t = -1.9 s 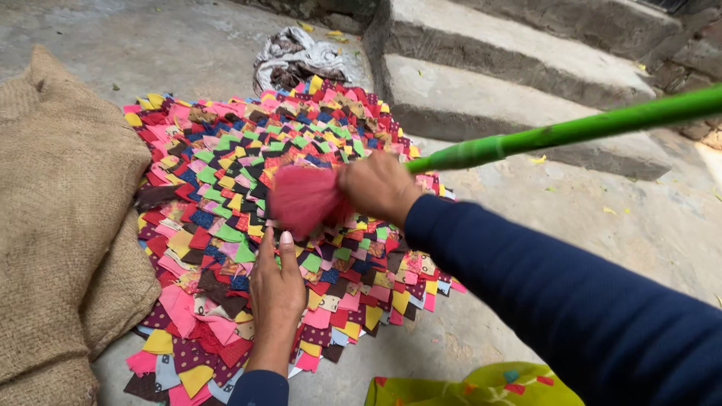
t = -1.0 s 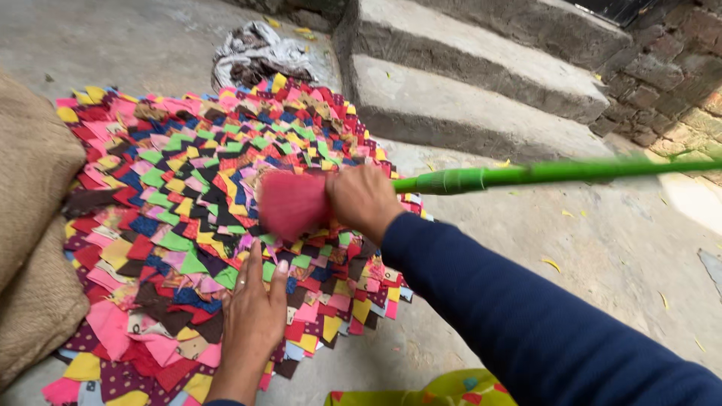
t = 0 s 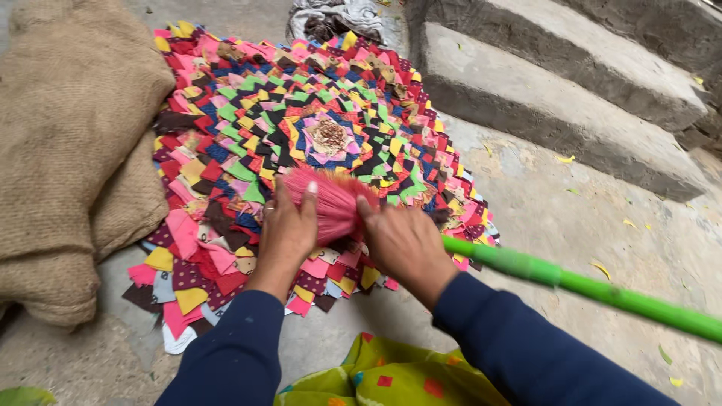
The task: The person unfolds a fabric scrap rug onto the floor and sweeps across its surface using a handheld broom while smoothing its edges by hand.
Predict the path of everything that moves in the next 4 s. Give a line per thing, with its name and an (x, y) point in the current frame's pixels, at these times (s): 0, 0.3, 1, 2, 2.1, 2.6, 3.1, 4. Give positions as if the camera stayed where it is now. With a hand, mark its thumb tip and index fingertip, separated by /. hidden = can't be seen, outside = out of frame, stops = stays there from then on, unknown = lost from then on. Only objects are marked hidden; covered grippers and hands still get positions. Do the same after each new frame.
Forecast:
pink broom with green handle: (342, 208) (353, 248) (300, 246) (295, 196) (308, 151) (267, 265) (308, 192) (332, 265)
multicoloured fabric scrap rug: (319, 158) (319, 158) (302, 144) (289, 141) (299, 180) (297, 152) (299, 142) (324, 161)
left hand: (313, 186)/(271, 174) (311, 184)/(288, 189) (229, 173)/(223, 193) (224, 160)/(223, 181) (223, 159)/(222, 179) (227, 159)/(231, 187) (228, 165)/(230, 188) (264, 190)/(244, 205)
right hand: (372, 222)/(364, 195) (403, 262)/(385, 238) (363, 248)/(333, 221) (337, 207)/(360, 201) (343, 166)/(346, 144) (321, 260)/(313, 242) (353, 219)/(365, 207) (390, 280)/(353, 251)

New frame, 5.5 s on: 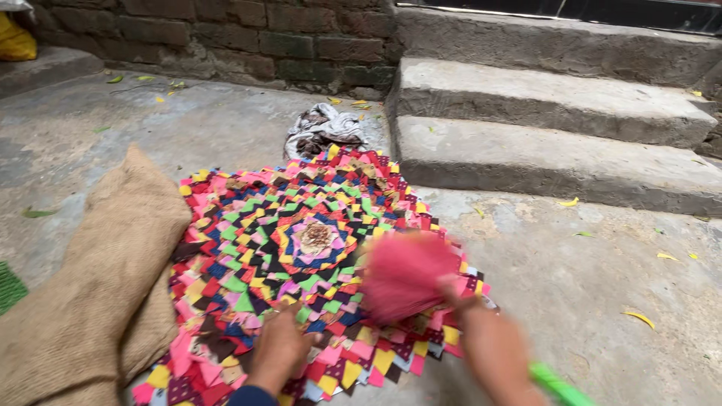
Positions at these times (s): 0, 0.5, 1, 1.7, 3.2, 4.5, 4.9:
pink broom with green handle: (423, 279) (503, 262) (471, 264) (462, 250) (432, 236) (428, 257) (363, 262)
multicoloured fabric scrap rug: (310, 250) (338, 250) stops
left hand: (317, 340)/(297, 308) (335, 323)/(334, 300) (343, 358)/(338, 300) (341, 367)/(337, 302) (443, 346)/(424, 298) (348, 341)/(330, 286) (341, 345)/(318, 298)
right hand: (471, 314)/(446, 275) (522, 302)/(524, 284) (490, 290)/(505, 292) (480, 266)/(477, 270) (460, 270)/(457, 240) (456, 277)/(454, 264) (399, 276)/(390, 262)

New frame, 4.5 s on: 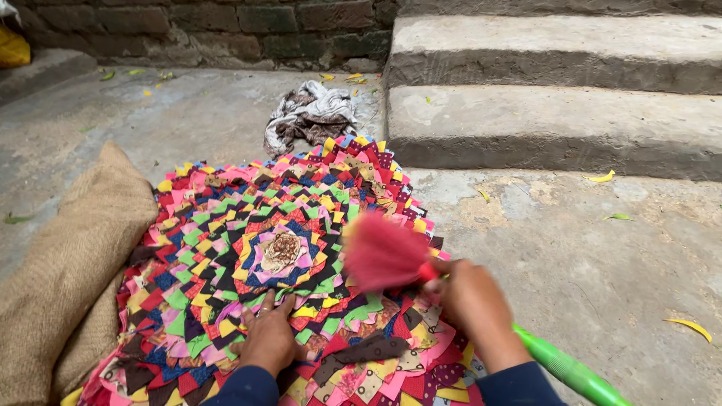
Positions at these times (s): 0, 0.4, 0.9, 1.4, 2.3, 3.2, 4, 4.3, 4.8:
pink broom with green handle: (397, 258) (311, 271) (368, 227) (411, 225) (323, 268) (402, 244) (414, 272) (300, 280) (93, 311)
brown burlap sack: (68, 276) (68, 276) (68, 276) (68, 276) (68, 276) (68, 276) (68, 276) (68, 276) outside
left hand: (309, 358)/(292, 293) (311, 355)/(288, 302) (315, 358)/(303, 290) (311, 360)/(301, 286) (297, 330)/(287, 285) (302, 353)/(283, 292) (185, 380)/(173, 339) (175, 365)/(173, 330) (96, 360)/(43, 333)
right hand: (429, 282)/(431, 264) (354, 288)/(347, 269) (406, 263)/(397, 239) (432, 252)/(433, 241) (359, 292)/(353, 265) (429, 274)/(425, 249) (445, 321)/(446, 280) (336, 324)/(340, 282) (145, 345)/(122, 294)

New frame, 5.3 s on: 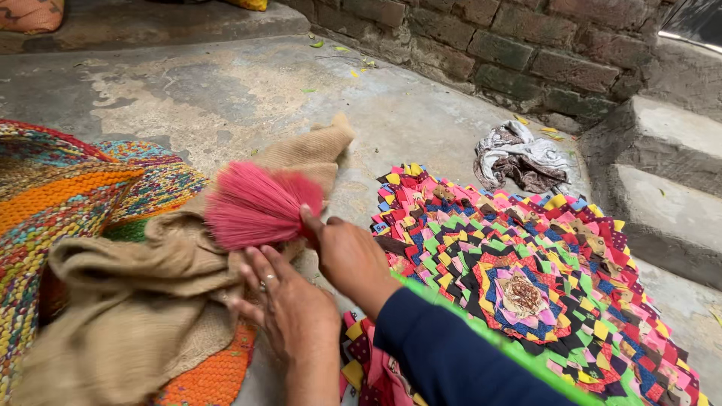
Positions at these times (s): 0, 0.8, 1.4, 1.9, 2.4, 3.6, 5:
pink broom with green handle: (276, 211) (545, 294) (502, 310) (403, 369) (471, 304) (356, 261) (573, 251)
multicoloured fabric scrap rug: (517, 302) (517, 302) (509, 305) (494, 302) (503, 298) stops
brown burlap sack: (186, 265) (229, 237) stops
left hand: (299, 279)/(257, 243) (389, 323)/(373, 303) (388, 262)/(342, 270) (387, 268)/(356, 279) (436, 370)/(404, 352) (412, 327)/(395, 312) (398, 307)/(388, 277)
right hand: (327, 241)/(308, 207) (586, 335)/(569, 305) (560, 368)/(535, 320) outside/(426, 385) (508, 330)/(502, 322) (408, 297)/(392, 259) (594, 282)/(595, 276)

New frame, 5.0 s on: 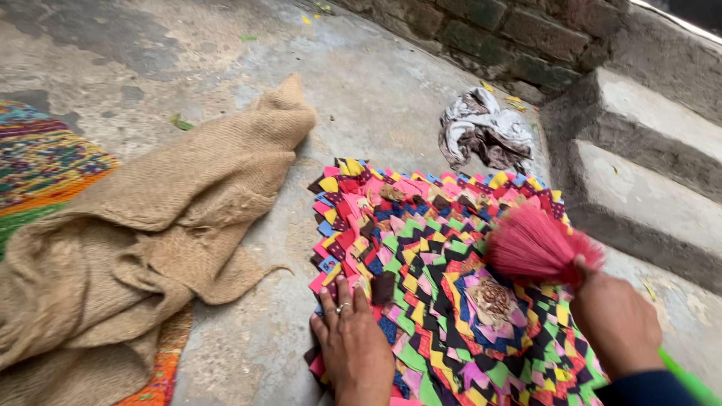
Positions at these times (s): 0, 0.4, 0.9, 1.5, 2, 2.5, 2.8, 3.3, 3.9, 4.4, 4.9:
pink broom with green handle: (551, 251) (321, 254) (548, 239) (403, 235) (447, 206) (448, 204) (535, 231) (413, 269) (486, 325) (528, 361) (520, 358)
left hand: (365, 325)/(353, 286) (371, 336)/(358, 297) (367, 324)/(358, 306) (372, 317)/(363, 296) (375, 327)/(373, 307) (373, 321)/(370, 303) (383, 326)/(371, 295) (378, 332)/(371, 306) (405, 309)/(382, 306) (431, 328)/(415, 332) (454, 396)/(420, 333)
right hand: (571, 287)/(570, 278) (389, 299)/(368, 251) (575, 272)/(569, 259) (454, 271)/(436, 245) (475, 233)/(465, 217) (482, 227)/(475, 214) (559, 256)/(568, 262) (472, 328)/(448, 275) (518, 381)/(504, 352) outside/(569, 377) outside/(565, 370)

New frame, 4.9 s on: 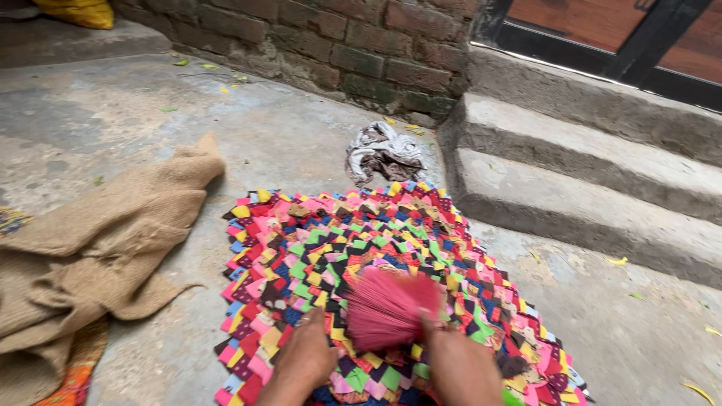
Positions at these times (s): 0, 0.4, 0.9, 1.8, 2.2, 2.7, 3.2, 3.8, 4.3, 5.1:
pink broom with green handle: (400, 311) (462, 311) (433, 342) (541, 294) (529, 299) (536, 307) (443, 291) (425, 279) (412, 277) (460, 256)
left hand: (344, 348)/(319, 308) (332, 369)/(315, 320) (361, 376)/(350, 330) (448, 346)/(447, 342) (414, 355)/(408, 350) (381, 352)/(382, 309) (382, 361)/(357, 291) (391, 371)/(359, 298) (395, 368)/(359, 324) (381, 324)/(359, 274)
right hand: (440, 340)/(437, 313) (496, 335)/(485, 309) (497, 379)/(462, 333) (562, 341)/(566, 314) (555, 341)/(555, 310) (549, 344)/(544, 320) (476, 309)/(471, 315) (471, 316)/(463, 290) (461, 318)/(449, 295) (495, 314)/(488, 307)

